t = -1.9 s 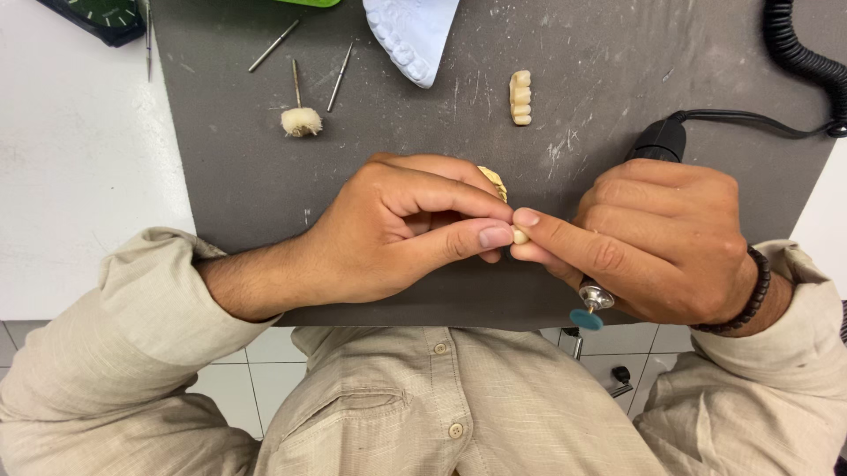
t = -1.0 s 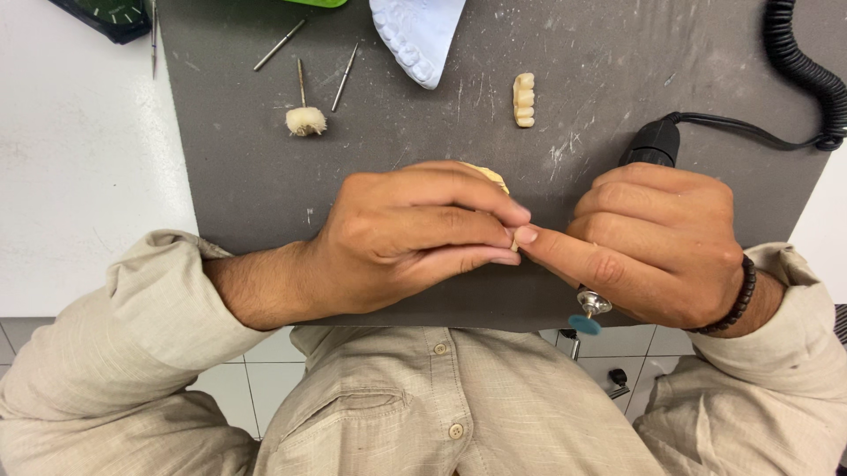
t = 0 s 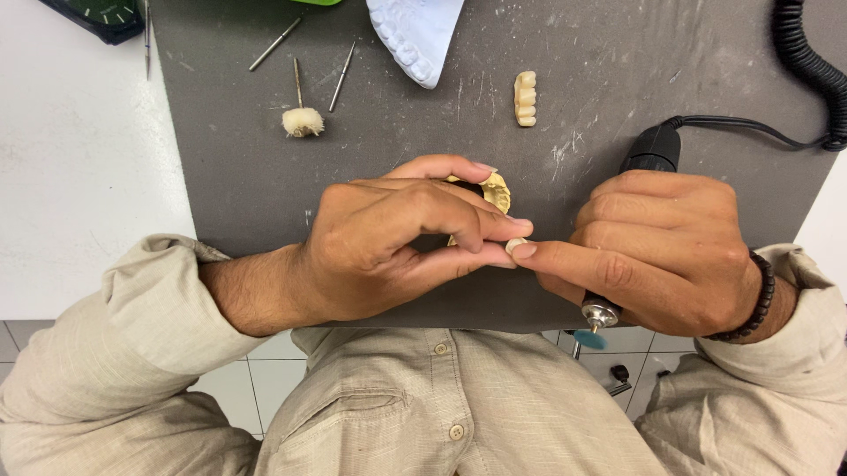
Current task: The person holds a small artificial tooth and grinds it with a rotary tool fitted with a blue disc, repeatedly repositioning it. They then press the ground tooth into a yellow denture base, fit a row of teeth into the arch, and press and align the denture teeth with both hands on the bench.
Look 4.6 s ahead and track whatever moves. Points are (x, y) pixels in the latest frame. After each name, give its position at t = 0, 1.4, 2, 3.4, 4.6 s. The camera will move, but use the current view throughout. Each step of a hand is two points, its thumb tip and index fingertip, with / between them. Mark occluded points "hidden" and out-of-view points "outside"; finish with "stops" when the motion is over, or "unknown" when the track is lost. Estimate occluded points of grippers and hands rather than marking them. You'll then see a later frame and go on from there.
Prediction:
black rotary tool with blue disc: (650, 159) (649, 157) (673, 145) (681, 162) (692, 159)
small artificial tooth: (515, 246) (520, 232) (523, 263) (523, 278) (523, 276)
left hand: (506, 266)/(488, 234) (500, 249)/(519, 217) (506, 276)/(531, 246) (505, 290)/(531, 265) (505, 290)/(531, 266)
right hand: (531, 265)/(525, 241) (520, 245)/(531, 223) (506, 307)/(591, 235) (486, 288)/(583, 254) (484, 286)/(603, 253)

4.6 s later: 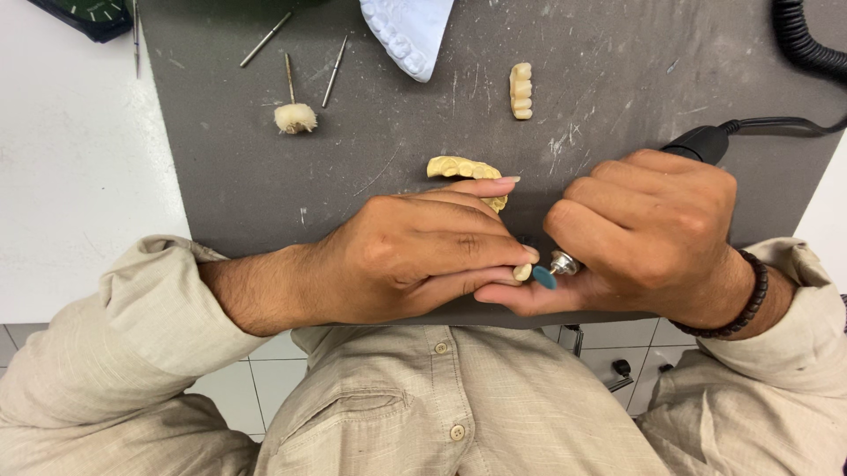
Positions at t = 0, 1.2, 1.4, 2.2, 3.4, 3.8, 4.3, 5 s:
black rotary tool with blue disc: (691, 149) (688, 156) (697, 153) (685, 160) (636, 193) (631, 107) (545, 203) (655, 147)
small artificial tooth: (521, 271) (520, 267) (522, 273) (521, 272) (484, 217) (399, 99) stops
small artificial tooth: hidden hidden hidden hidden hidden hidden (469, 158) (485, 227)
left hand: (503, 285)/(530, 260) (503, 282)/(529, 257) (500, 283)/(531, 256) (501, 284)/(531, 257) (478, 224)/(483, 196) (389, 107)/(382, 80) (459, 179)/(470, 155) (488, 255)/(481, 224)
right hand: (482, 282)/(602, 246) (480, 283)/(588, 250) (485, 283)/(606, 248) (475, 282)/(589, 256) (533, 213)/(623, 187) (553, 111)/(615, 102) (488, 207)/(524, 180) (513, 240)/(499, 215)

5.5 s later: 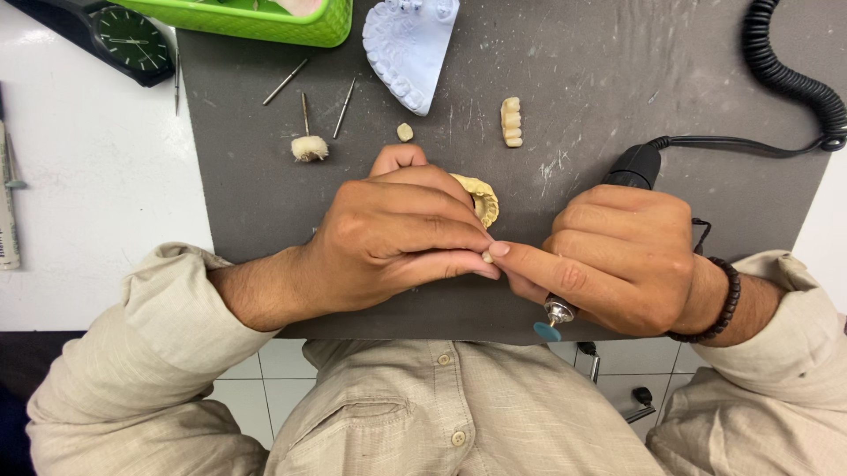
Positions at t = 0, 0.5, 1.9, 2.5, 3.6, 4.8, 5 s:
black rotary tool with blue disc: (633, 173) (628, 177) (629, 177) (644, 177) (654, 188) (672, 187) (669, 188)
small artificial tooth: (487, 257) hidden (502, 273) (498, 278) (500, 301) stops
left hand: (487, 282)/(485, 249) (492, 303)/(481, 262) (491, 300)/(504, 269) (492, 301)/(499, 273) (486, 327)/(499, 299) stops
right hand: (504, 271)/(500, 249) (503, 291)/(494, 258) (514, 288)/(514, 258) (511, 271)/(533, 255) (468, 320)/(566, 277) (476, 316)/(583, 278) (475, 321)/(575, 279)

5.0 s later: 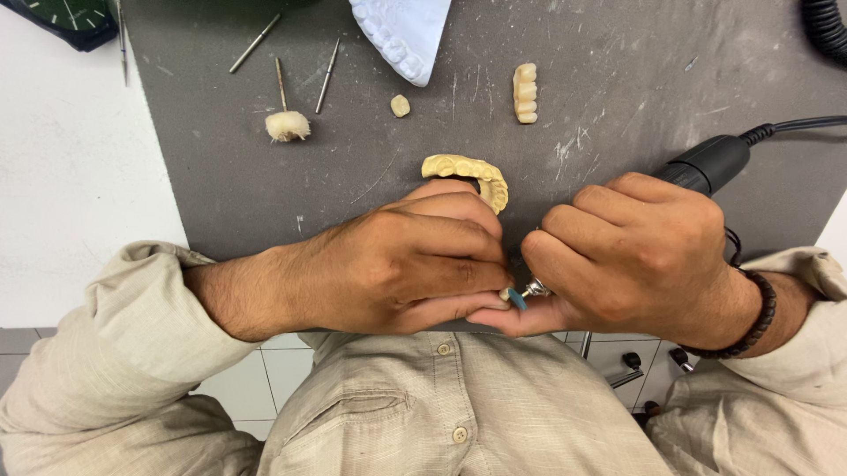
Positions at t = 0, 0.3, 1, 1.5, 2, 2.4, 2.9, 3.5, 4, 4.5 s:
black rotary tool with blue disc: (699, 169) (696, 171) (692, 168) (694, 168) (694, 169) (693, 170) (691, 170) (697, 169) (703, 134) (678, 141)
small artificial tooth: (504, 294) (503, 295) (505, 293) (505, 293) (506, 295) (505, 294) (505, 294) (504, 293) (505, 247) (503, 207)
left hand: (491, 320)/(504, 293) (492, 320)/(504, 293) (492, 319)/(508, 290) (491, 319)/(507, 292) (493, 322)/(511, 291) (489, 318)/(506, 293) (490, 318)/(508, 293) (490, 321)/(505, 292) (491, 267)/(509, 243) (493, 227)/(518, 202)
right hand: (476, 312)/(586, 268) (478, 315)/(581, 270) (477, 311)/(582, 266) (477, 308)/(587, 268) (475, 313)/(583, 267) (475, 313)/(583, 268) (470, 303)/(585, 271) (476, 308)/(587, 268) (516, 244)/(559, 212) (512, 212)/(516, 196)

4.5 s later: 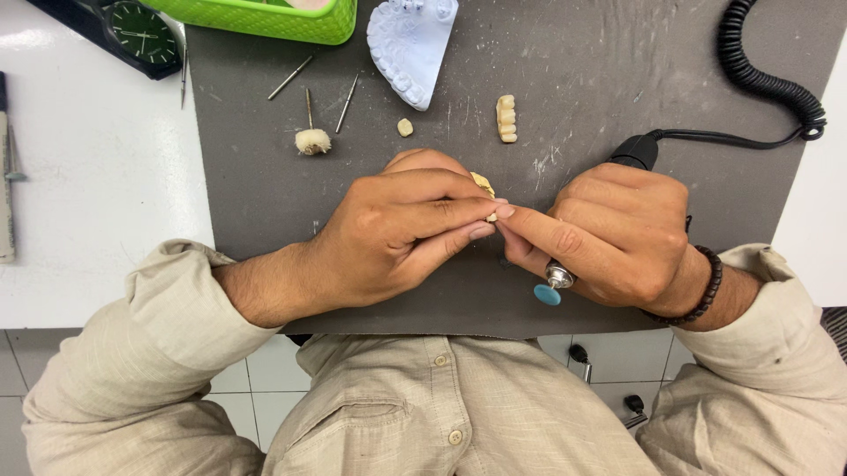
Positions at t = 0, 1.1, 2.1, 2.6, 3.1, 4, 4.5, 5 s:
black rotary tool with blue disc: (633, 157) (626, 159) (661, 160) (661, 165) (662, 167) (664, 169) (660, 171) (678, 168)
small artificial tooth: (492, 217) (492, 230) (501, 262) (501, 268) stops
left hand: (485, 235)/(505, 211) (481, 241)/(496, 216) (489, 275)/(505, 250) (493, 280)/(506, 257) stops
right hand: (501, 223)/(503, 205) (502, 241)/(508, 220) (480, 275)/(581, 240) (473, 284)/(575, 253) (469, 276)/(570, 255) (473, 282)/(576, 256) (471, 280)/(572, 256) (476, 279)/(586, 249)

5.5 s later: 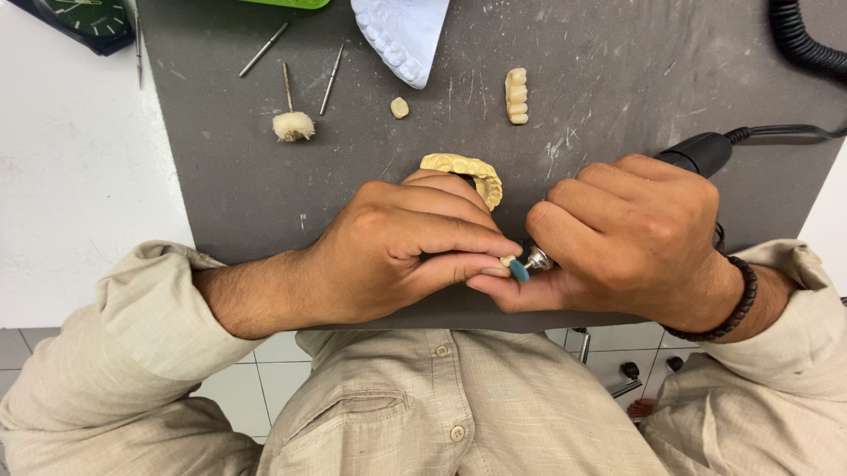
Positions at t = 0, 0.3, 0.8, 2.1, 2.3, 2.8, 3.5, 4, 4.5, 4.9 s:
black rotary tool with blue disc: (693, 156) (617, 190) (676, 130) (652, 131) (650, 135) (678, 130) (668, 139) (679, 142) (675, 121) (655, 131)
small artificial tooth: (507, 260) (499, 209) (496, 185) (492, 194) (489, 208) (496, 240) (502, 259) (503, 262) (499, 234) (497, 221)
left hand: (494, 275)/(511, 248) (486, 225)/(501, 195) (481, 196)/(498, 177) (480, 210)/(499, 187) (480, 224)/(488, 194) (486, 255)/(494, 228) (486, 288)/(503, 254) (489, 289)/(500, 258) (488, 258)/(504, 229) (489, 247)/(503, 218)
right hand: (468, 266)/(584, 247) (513, 202)/(580, 161) (512, 179)/(521, 164) (508, 202)/(501, 188) (505, 216)/(503, 197) (473, 264)/(576, 222) (462, 269)/(568, 238) (470, 272)/(573, 241) (504, 234)/(537, 197) (519, 226)/(507, 206)

